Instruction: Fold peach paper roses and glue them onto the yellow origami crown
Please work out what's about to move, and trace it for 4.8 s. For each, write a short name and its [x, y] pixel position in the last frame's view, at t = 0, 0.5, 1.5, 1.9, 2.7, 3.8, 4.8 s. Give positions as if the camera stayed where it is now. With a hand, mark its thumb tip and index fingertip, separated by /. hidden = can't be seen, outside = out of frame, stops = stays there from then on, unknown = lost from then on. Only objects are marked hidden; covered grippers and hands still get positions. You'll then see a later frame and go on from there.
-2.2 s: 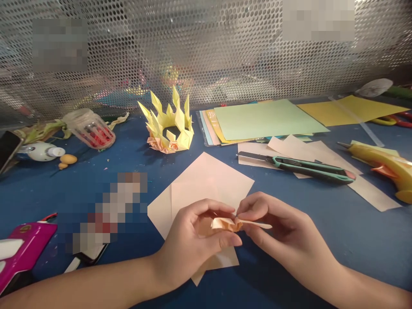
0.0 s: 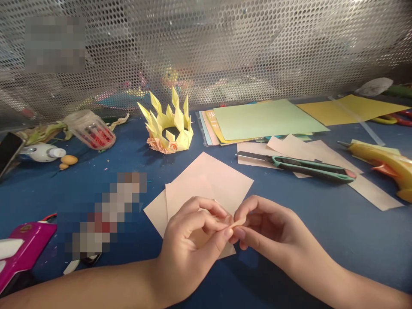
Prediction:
folded peach paper strip (rose): [234, 223] [228, 219] [231, 223] [235, 222] [233, 211] [230, 213] [232, 216]
left hand: [230, 226]/[234, 244] [236, 230]/[233, 238] [226, 222]/[234, 234] [226, 222]/[234, 233] [225, 216]/[229, 224] [230, 226]/[229, 235] [235, 230]/[234, 235]
right hand: [230, 232]/[233, 227] [235, 219]/[234, 227] [231, 245]/[242, 241] [231, 241]/[242, 233] [232, 223]/[234, 221] [230, 242]/[228, 227] [234, 227]/[234, 231]

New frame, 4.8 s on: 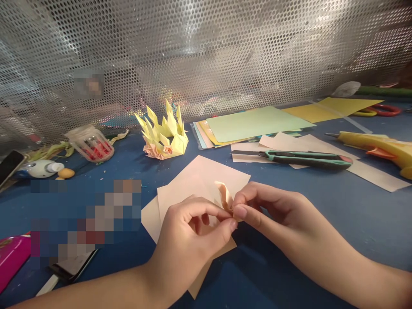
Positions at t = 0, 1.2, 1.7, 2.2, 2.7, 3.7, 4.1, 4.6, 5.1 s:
folded peach paper strip (rose): [228, 203] [226, 200] [229, 185] [231, 177] [231, 184] [224, 197] [224, 196] [221, 194] [221, 193]
left hand: [234, 220]/[234, 226] [235, 216]/[235, 219] [242, 227]/[245, 202] [242, 232]/[242, 190] [239, 217]/[242, 193] [232, 212]/[228, 213] [231, 208]/[227, 211] [228, 203]/[228, 205] [226, 200]/[226, 203]
right hand: [228, 207]/[232, 220] [237, 215]/[223, 216] [238, 192]/[235, 198] [238, 188]/[233, 184] [235, 188]/[234, 196] [235, 218]/[226, 218] [244, 214]/[232, 225] [243, 212]/[229, 218] [237, 219]/[226, 218]

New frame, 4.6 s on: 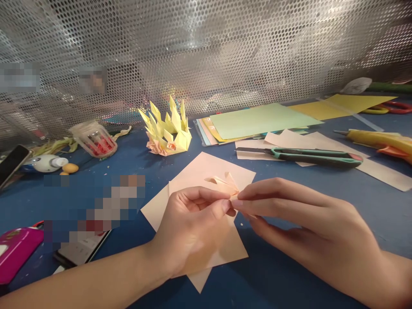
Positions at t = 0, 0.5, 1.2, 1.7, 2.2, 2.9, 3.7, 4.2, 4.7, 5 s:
folded peach paper strip (rose): [229, 190] [228, 189] [227, 191] [228, 193] [230, 195] [229, 196] [235, 197] [234, 201] stops
left hand: [235, 198]/[236, 200] [233, 196]/[234, 199] [233, 196]/[228, 199] [234, 195]/[226, 198] [237, 199]/[222, 206] [234, 195]/[220, 198] [229, 193]/[212, 196] [230, 209]/[215, 203] [226, 210]/[217, 206] [227, 215]/[217, 205]
right hand: [251, 208]/[237, 214] [245, 216]/[234, 214] [231, 213]/[234, 210] [231, 210]/[234, 216] [229, 215]/[239, 223] [231, 220]/[236, 219] [248, 207]/[247, 214] [243, 215]/[242, 216] [234, 220]/[244, 215] [237, 228]/[250, 209]

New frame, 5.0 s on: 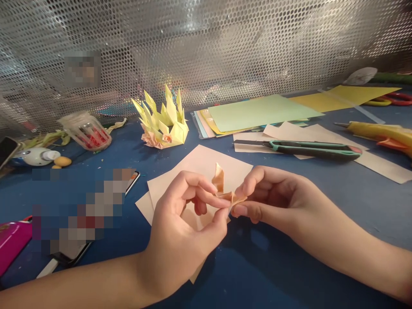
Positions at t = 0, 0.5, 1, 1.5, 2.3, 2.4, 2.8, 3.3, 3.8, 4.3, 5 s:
folded peach paper strip (rose): [227, 194] [227, 190] [225, 193] [223, 194] [229, 186] [230, 185] [232, 187] [238, 184] [237, 182] [230, 183] [233, 196]
left hand: [222, 207]/[211, 198] [225, 198]/[208, 187] [222, 203]/[210, 193] [225, 206]/[212, 198] [235, 212]/[229, 181] [236, 216]/[236, 181] [236, 224]/[240, 193] [227, 213]/[230, 200] [237, 210]/[218, 186] [227, 187]/[219, 190] [240, 204]/[229, 207]
right hand: [231, 221]/[245, 201] [232, 218]/[237, 198] [229, 209]/[236, 209] [238, 209]/[231, 211] [272, 194]/[260, 207] [264, 195]/[269, 209] [265, 202]/[318, 238] [267, 186]/[298, 204] [262, 169]/[306, 178] [243, 172]/[252, 175] [235, 206]/[234, 202]

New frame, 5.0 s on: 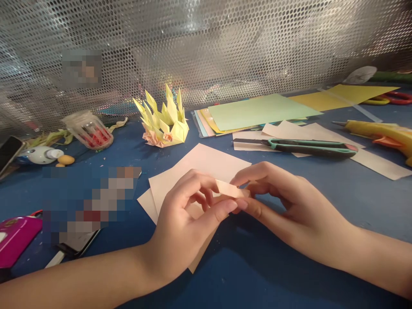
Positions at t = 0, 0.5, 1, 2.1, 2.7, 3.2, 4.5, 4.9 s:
folded peach paper strip (rose): [230, 191] [235, 211] [236, 200] [232, 204] [233, 209] [230, 205] stops
left hand: [237, 198]/[227, 201] [234, 194]/[235, 203] [238, 197]/[231, 198] [241, 208]/[225, 205] [241, 203]/[229, 208] [229, 186]/[228, 197] [229, 189]/[232, 205] [225, 184]/[223, 200]
right hand: [233, 200]/[231, 196] [228, 205]/[238, 211] [230, 212]/[243, 209] [229, 203]/[232, 206] [235, 198]/[234, 204] [245, 200]/[220, 202] [231, 196]/[241, 204] [235, 204]/[230, 202]

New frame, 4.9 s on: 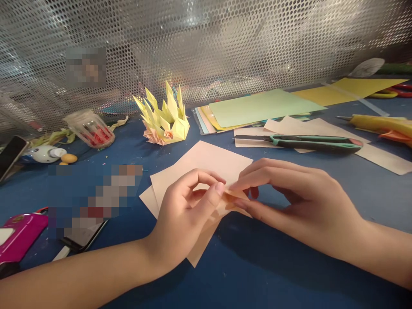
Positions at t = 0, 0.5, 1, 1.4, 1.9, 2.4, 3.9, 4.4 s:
folded peach paper strip (rose): [234, 198] [232, 192] [232, 189] [226, 185] [228, 185] [221, 187] [216, 194] [213, 195]
left hand: [226, 180]/[224, 196] [240, 193]/[229, 193] [230, 194]/[234, 201] [227, 193]/[231, 198] [228, 194]/[235, 198] [227, 190]/[225, 203] [236, 198]/[227, 194] [226, 190]/[229, 191]
right hand: [236, 199]/[231, 197] [236, 190]/[236, 196] [237, 196]/[239, 196] [233, 194]/[227, 193] [237, 185]/[236, 194] [239, 184]/[231, 194] [240, 183]/[237, 187] [241, 190]/[236, 191]

